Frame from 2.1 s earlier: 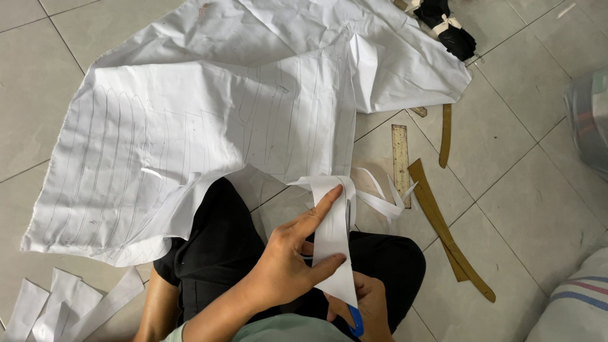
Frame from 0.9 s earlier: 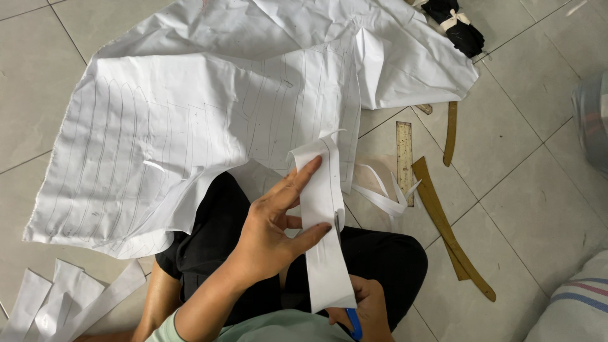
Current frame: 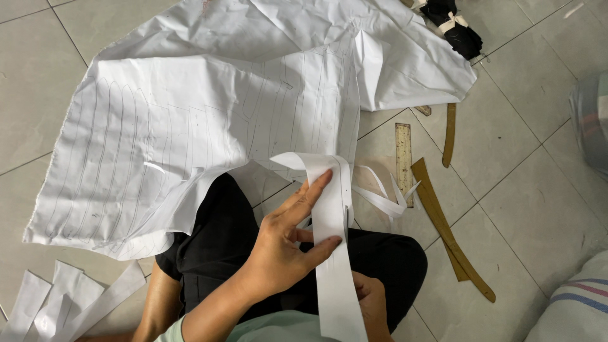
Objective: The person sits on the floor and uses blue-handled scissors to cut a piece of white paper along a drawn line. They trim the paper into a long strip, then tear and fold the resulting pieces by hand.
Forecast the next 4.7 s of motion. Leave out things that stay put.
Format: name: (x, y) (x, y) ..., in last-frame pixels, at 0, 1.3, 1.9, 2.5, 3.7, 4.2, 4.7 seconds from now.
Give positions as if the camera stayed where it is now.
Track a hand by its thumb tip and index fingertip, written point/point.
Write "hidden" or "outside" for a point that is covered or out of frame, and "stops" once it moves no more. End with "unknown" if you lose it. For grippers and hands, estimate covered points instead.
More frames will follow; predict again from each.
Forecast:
blue-handled scissors: (347, 228) (355, 218) (352, 239) (363, 217) (311, 277) (311, 256) (302, 262)
white strip with pencil line: (331, 228) (340, 239) (335, 212) (343, 186) (265, 161) (245, 191) (234, 190)
left hand: (337, 240)/(325, 175) (344, 256)/(340, 193) (332, 186)/(322, 135) (317, 202)/(336, 191) (268, 170)/(291, 165) (268, 208)/(267, 181) (256, 221)/(231, 173)
right hand: (323, 287)/(333, 302) (331, 280)/(326, 288) (337, 261)/(342, 274) (343, 245)/(356, 261) (301, 293)/(312, 304) (305, 282)/(319, 294) (289, 284)/(300, 299)

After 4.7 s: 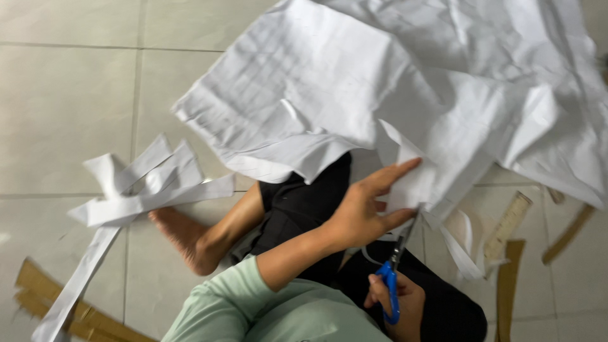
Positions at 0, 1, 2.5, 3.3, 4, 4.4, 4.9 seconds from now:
blue-handled scissors: (392, 266) (404, 283) (407, 283) (410, 289) (409, 299) (407, 297) (409, 287)
white strip with pencil line: (410, 176) (463, 205) (481, 199) (480, 211) (477, 222) (477, 223) (487, 224)
left hand: (414, 214)/(417, 160) (456, 252)/(465, 189) (462, 252)/(493, 193) (458, 265)/(493, 210) (456, 279)/(488, 224) (460, 288)/(489, 227) (473, 252)/(499, 198)
right hand: (371, 277)/(373, 295) (385, 286)/(387, 298) (387, 286)/(389, 297) (391, 285)/(393, 299) (392, 287)/(390, 287) (389, 292)/(393, 305) (388, 289)/(390, 302)

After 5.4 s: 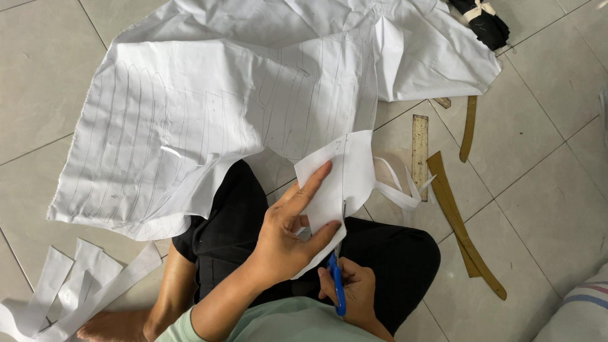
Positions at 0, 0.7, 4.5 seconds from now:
white strip with pencil line: (329, 195) (332, 202) (250, 246)
left hand: (336, 224)/(324, 165) (341, 234)/(330, 175) (243, 270)/(242, 259)
right hand: (318, 270)/(328, 284) (320, 267)/(328, 284) (317, 297)/(281, 228)

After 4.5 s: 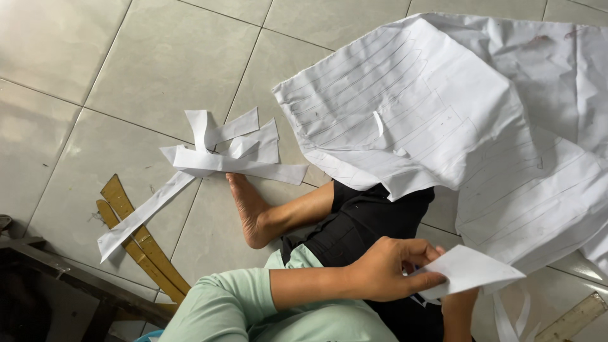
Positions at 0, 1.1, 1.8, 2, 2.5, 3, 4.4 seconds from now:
white strip with pencil line: (465, 271) (323, 138) (481, 233) (479, 261) (436, 273) (507, 290) (499, 341)
long white strip: hidden (480, 257) outside (595, 317) (475, 277) (479, 297) hidden
left hand: (440, 279)/(441, 270) (325, 141)/(332, 139) (491, 227)/(499, 223) (494, 244)/(501, 263) (503, 238)/(513, 225) (509, 282)/(534, 281) (267, 169)/(262, 153)
right hand: outside/(474, 275) (471, 265)/(474, 267) outside outside (426, 324)/(427, 339) (538, 286)/(543, 288) outside/(558, 341)

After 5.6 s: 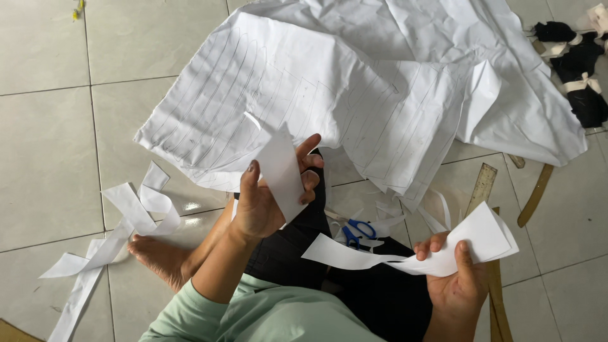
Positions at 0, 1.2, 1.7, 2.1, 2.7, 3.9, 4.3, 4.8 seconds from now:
white strip with pencil line: (437, 258) (435, 260) (384, 230) (388, 236) (398, 252) stops
long white strip: (280, 176) (252, 230) (338, 247) (335, 248) hidden hidden hidden hidden
curled white strip: (147, 217) (147, 217) (147, 217) (147, 217) (147, 217) (154, 193) (146, 192) (159, 185)
left hand: (248, 161)/(319, 141) (312, 220)/(302, 187) (383, 254)/(372, 183) (374, 240)/(380, 187) (143, 172)/(112, 176) (165, 180)/(147, 191) (172, 186)/(169, 187) (164, 194)/(160, 176)
right hand: (461, 243)/(467, 223) (466, 247)/(465, 224) (418, 235)/(405, 209) (398, 223)/(365, 202) (443, 226)/(430, 223) (437, 230)/(424, 229) stops

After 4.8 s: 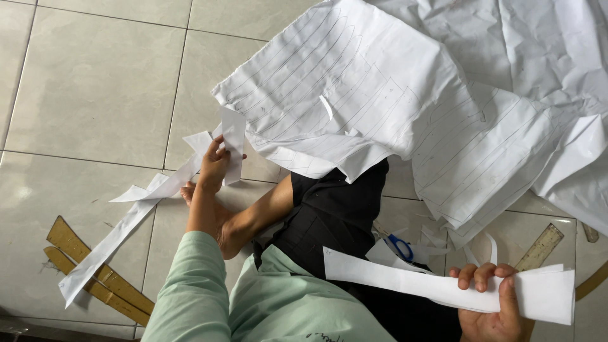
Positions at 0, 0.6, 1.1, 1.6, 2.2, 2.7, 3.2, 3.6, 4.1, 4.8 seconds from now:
white strip with pencil line: (451, 290) (455, 275) (478, 280) (498, 278) (441, 275) (429, 267) (438, 270) (462, 284) (463, 289) (464, 299)
curled white strip: (231, 144) (421, 208) (461, 270) (493, 273) hidden hidden hidden hidden hidden hidden
long white strip with pointed end: (181, 176) (181, 176) (181, 176) (181, 176) (181, 176) (194, 170) (268, 131) (384, 178) (313, 221) (329, 226)
left hand: (229, 153)/(229, 136) (382, 219)/(395, 204) (457, 284)/(474, 257) (473, 272)/(492, 254) (249, 133)/(235, 116) (220, 141)/(218, 136) (276, 129)/(279, 130) (381, 174)/(369, 172) (355, 252)/(357, 229) (376, 235)/(385, 202)
right hand: (508, 281)/(497, 277) (515, 291)/(472, 256) (479, 273)/(467, 248) (492, 268)/(475, 240) (471, 265)/(454, 245) (457, 251)/(446, 240) (465, 256)/(449, 245) (484, 272)/(465, 260) (496, 281)/(482, 265) (501, 294)/(487, 278)

